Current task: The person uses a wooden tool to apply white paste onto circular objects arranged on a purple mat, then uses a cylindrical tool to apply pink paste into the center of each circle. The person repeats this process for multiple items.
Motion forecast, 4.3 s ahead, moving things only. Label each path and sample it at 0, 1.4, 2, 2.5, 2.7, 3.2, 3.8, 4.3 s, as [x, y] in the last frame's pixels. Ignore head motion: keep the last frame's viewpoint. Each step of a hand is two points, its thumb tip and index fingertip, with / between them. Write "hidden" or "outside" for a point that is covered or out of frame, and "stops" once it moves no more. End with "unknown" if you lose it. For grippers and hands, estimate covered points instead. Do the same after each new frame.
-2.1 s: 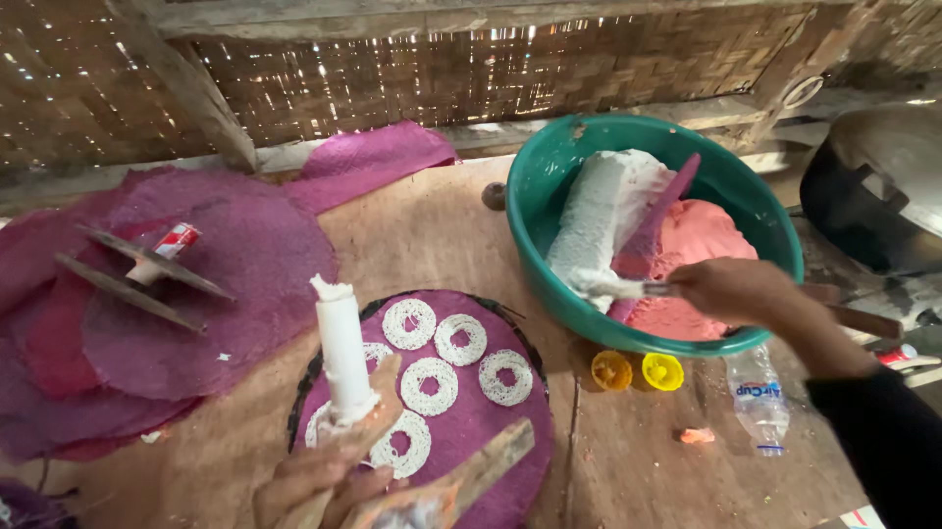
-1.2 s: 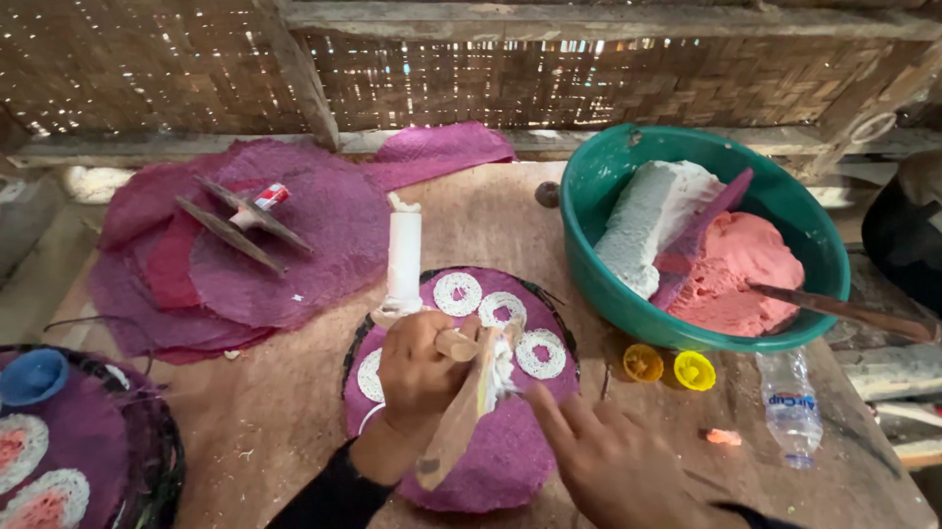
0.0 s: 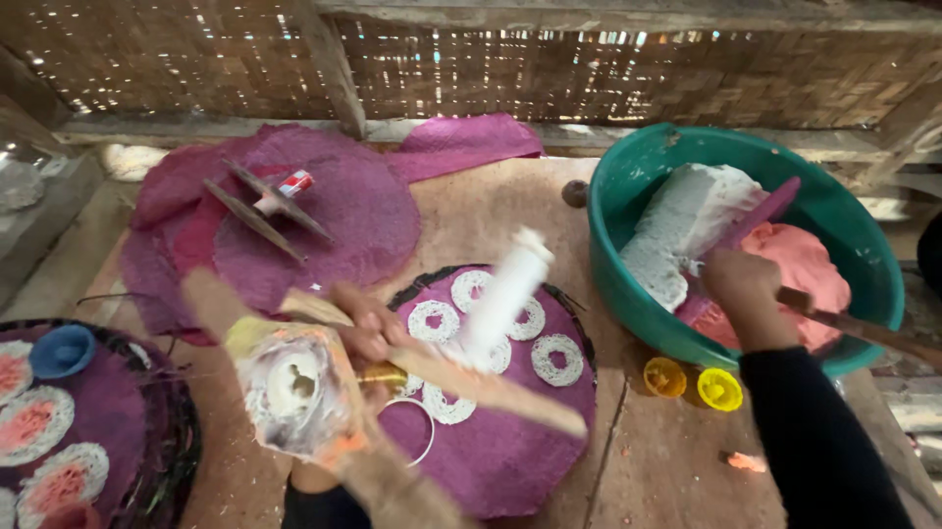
wooden press handle with white plunger: [468, 360] [498, 484] [529, 347] [412, 380] [415, 388] [438, 391] [404, 397] [425, 386]
wooden press handle with brass barrel: [299, 388] [421, 510] [397, 408] [374, 424] [376, 429] [401, 430] [371, 425] [401, 424]
left hand: [384, 305]/[384, 302] outside/[422, 486] [235, 479]/[236, 331] [204, 392]/[257, 319] [229, 391]/[264, 341] [248, 383]/[267, 364] [232, 372]/[248, 359] [201, 401]/[273, 336]
right hand: [716, 266]/[718, 268] outside/[493, 424] [581, 412]/[554, 397] [508, 382]/[509, 417] [492, 395]/[497, 420] [515, 400]/[543, 388] [465, 421]/[505, 419] [509, 404]/[540, 412]

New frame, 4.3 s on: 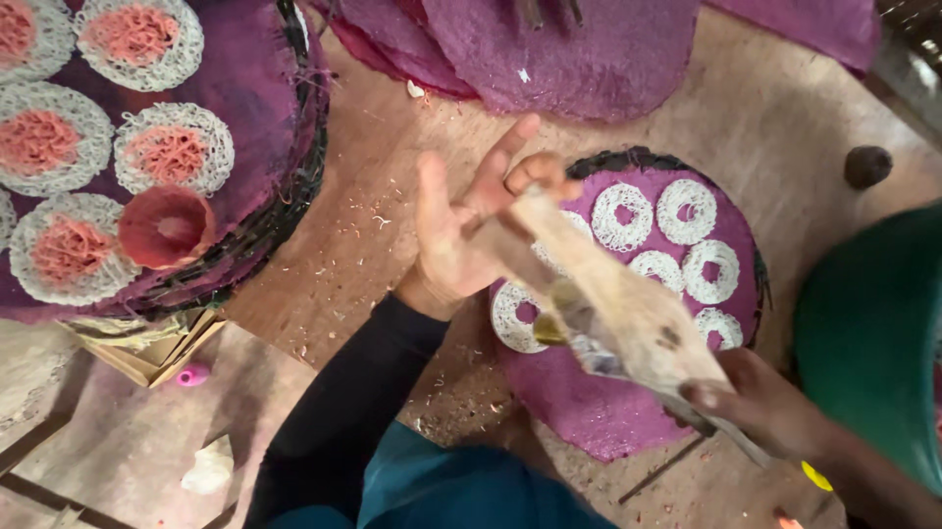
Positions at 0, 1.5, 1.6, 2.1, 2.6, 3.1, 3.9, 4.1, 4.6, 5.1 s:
wooden press handle with white plunger: [640, 323] [588, 286] [648, 319] outside [778, 412] [759, 399] [745, 377] [743, 394] [794, 394] [589, 281]
wooden press handle with brass barrel: [581, 335] [541, 320] [592, 340] [852, 438] [725, 392] [711, 386] [703, 367] [702, 389] [719, 376] [548, 312]
white plastic ring mold: [523, 316] [681, 371] [689, 378] [689, 378] [689, 378] [689, 378] [689, 378] [689, 378] [693, 379] [698, 380]
left hand: [425, 168]/[523, 141] [604, 337]/[589, 276] [635, 349]/[637, 291] [893, 314]/outside [757, 244]/[752, 286] [718, 240]/[720, 260] [695, 216]/[695, 237] [697, 234]/[718, 255] [753, 411]/[775, 374] [616, 330]/[608, 275]
right hand: [690, 393]/[677, 399] [653, 416]/[720, 350] [697, 435]/[767, 356] outside/[815, 505] [790, 445]/[720, 460] [778, 425]/[731, 475] [767, 408]/[743, 458] [759, 419]/[758, 493] [767, 440]/[733, 422] [662, 383]/[688, 346]

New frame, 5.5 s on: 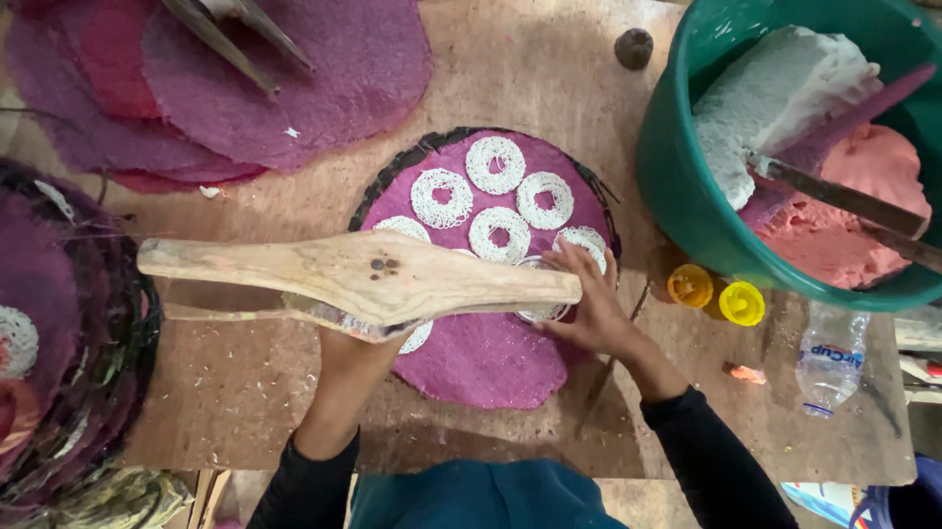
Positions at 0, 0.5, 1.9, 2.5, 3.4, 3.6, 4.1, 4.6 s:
wooden press handle with white plunger: [380, 276] [360, 290] [223, 285] [412, 318] [680, 407] [806, 425] [605, 245] [540, 219]
wooden press handle with brass barrel: [353, 325] [337, 341] [234, 338] [368, 364] [523, 387] [485, 360] [650, 432] [608, 387]
wooden-handled knife with white paste: [836, 195] [836, 195] [836, 195] [836, 195] [836, 195] [836, 195] [836, 195] [795, 173]
white plastic ring mold: [540, 291] [495, 340] [448, 256] stops
round woven tray with purple mat and white paste rings: [484, 267] [484, 267] [486, 302] [516, 252] stops
left hand: [428, 308]/[394, 258] [412, 321]/[377, 274] [308, 294]/[277, 262] [442, 308]/[426, 270] [497, 410]/[508, 388] [520, 412]/[516, 362] [593, 394]/[578, 394] [575, 348]/[576, 358]
right hand: [535, 330]/[562, 233] [502, 385]/[504, 301] [634, 289]/[608, 276] [713, 386]/[707, 345] [644, 385]/[668, 352] [748, 360]/[758, 324] [644, 227]/[639, 209] [787, 166]/[799, 168]

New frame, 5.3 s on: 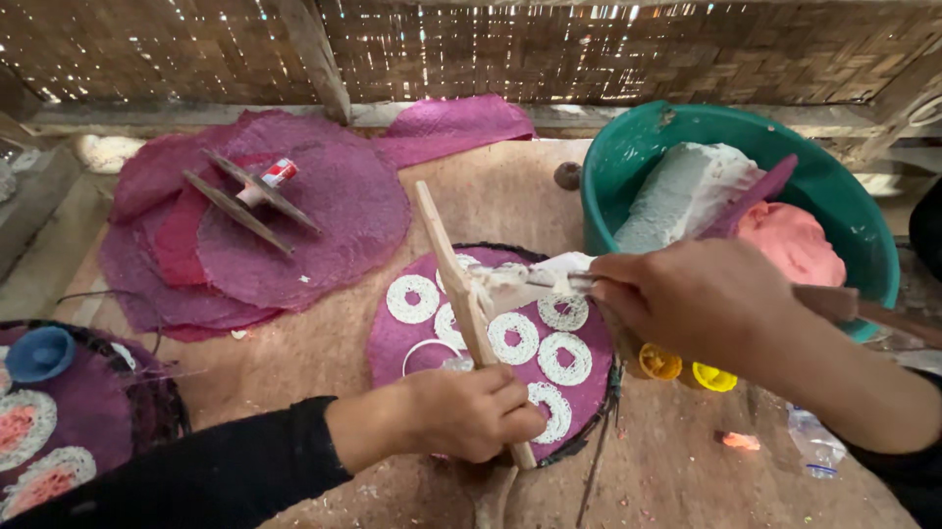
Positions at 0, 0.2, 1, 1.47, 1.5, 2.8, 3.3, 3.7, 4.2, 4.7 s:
wooden press handle with white plunger: [471, 301] [467, 315] [488, 362] [448, 409] [443, 410] [413, 339] [448, 369] [458, 354] [397, 291] [355, 268]
wooden press handle with brass barrel: [493, 500] [487, 507] [344, 452] [275, 353] [273, 346] [235, 300] [301, 299] [315, 288] [248, 309] [406, 351]
wooden-handled knife with white paste: [589, 279] [572, 298] [610, 345] [624, 339] [622, 341] [738, 216] [591, 308] [602, 346] [756, 180] [699, 183]
left hand: [509, 434]/[510, 413] [496, 447]/[495, 426] [419, 459]/[438, 399] [324, 352]/[340, 320] [323, 348]/[341, 317] [257, 332]/[270, 310] [353, 303]/[364, 288] [368, 293]/[378, 278] [252, 319]/[255, 304] [290, 301]/[296, 289]
right hand: [591, 296]/[595, 269] [592, 314]/[579, 290] [640, 359]/[623, 324] [673, 337]/[640, 312] [670, 342]/[639, 317] [740, 224]/[745, 213] [600, 321]/[587, 307] [611, 349]/[601, 335] [751, 184]/[744, 185] [680, 197]/[686, 200]

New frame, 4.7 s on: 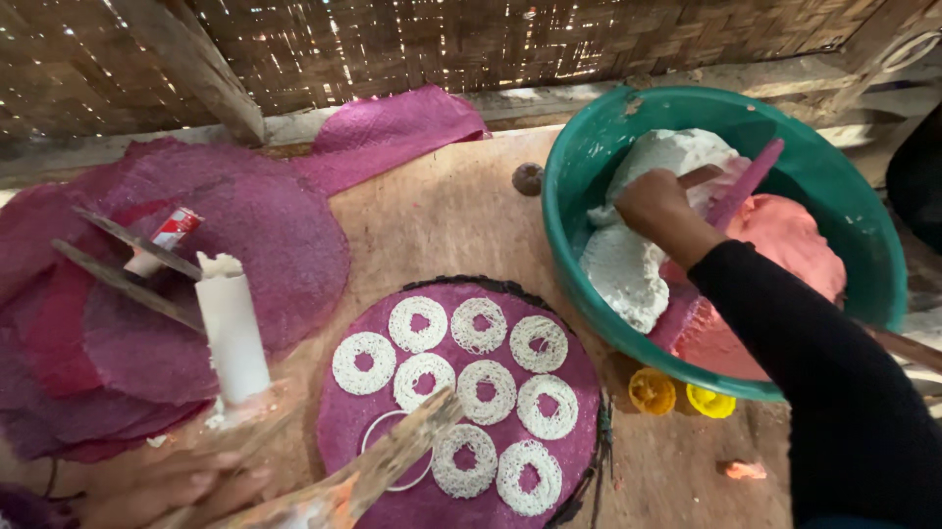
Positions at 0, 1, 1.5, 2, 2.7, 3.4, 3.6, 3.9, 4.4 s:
wooden press handle with white plunger: [246, 407] [356, 417] [255, 418] [282, 386] outside outside outside outside [613, 424]
wooden press handle with brass barrel: [324, 503] [456, 508] [380, 443] [398, 413] outside outside outside outside [520, 412]
wooden-handled knife with white paste: [655, 194] [661, 483] [581, 526] [508, 451] [702, 326] stops
white plastic ring mold: [397, 450] [397, 450] [397, 450] [397, 450] [397, 450] [397, 450] [397, 450] [397, 450] [402, 478]
left hand: [150, 488]/[161, 462] [496, 488]/[453, 460] [395, 431]/[334, 412] [394, 388]/[333, 390] outside outside outside outside [356, 496]/[336, 466]
right hand: [637, 209]/[643, 212] [686, 516]/[672, 472] outside/[598, 524] [533, 486]/[533, 460] [593, 453]/[569, 432] outside/[556, 501] outside/[538, 516] outside/[530, 498] outside/[539, 442]

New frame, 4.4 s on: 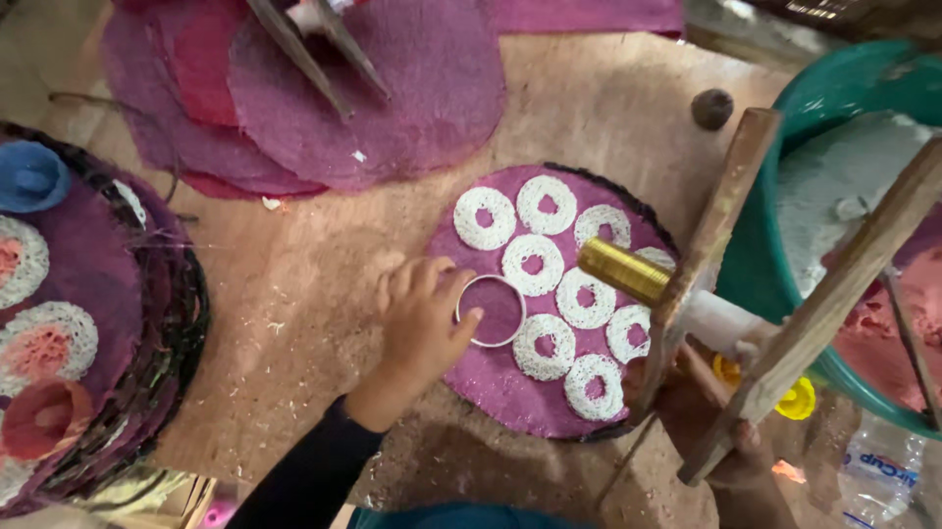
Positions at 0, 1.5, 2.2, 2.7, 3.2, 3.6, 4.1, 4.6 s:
wooden press handle with white plunger: [787, 350] [550, 271] [554, 265] [541, 279] [518, 240] [367, 254] [381, 274] [401, 280]
wooden press handle with brass barrel: [674, 301] [493, 274] [503, 278] [496, 294] [451, 275] [326, 299] [340, 319] [368, 328]
white plastic ring mold: [490, 312] [495, 307] [495, 307] [495, 307] [495, 307] [499, 311] [507, 379] [497, 380]
left hand: [477, 302]/[469, 268] [386, 155]/[411, 159] [408, 157]/[421, 160] [363, 164]/[412, 140] [517, 285]/[493, 247] [421, 300]/[396, 255] [433, 320]/[415, 277] [443, 337]/[428, 291]
right hand: [746, 433]/[667, 337] [611, 292]/[591, 336] [595, 284]/[623, 326] [594, 307]/[600, 354] [579, 280]/[547, 276] [514, 347]/[495, 290] [516, 424]/[522, 327] [486, 419]/[525, 345]

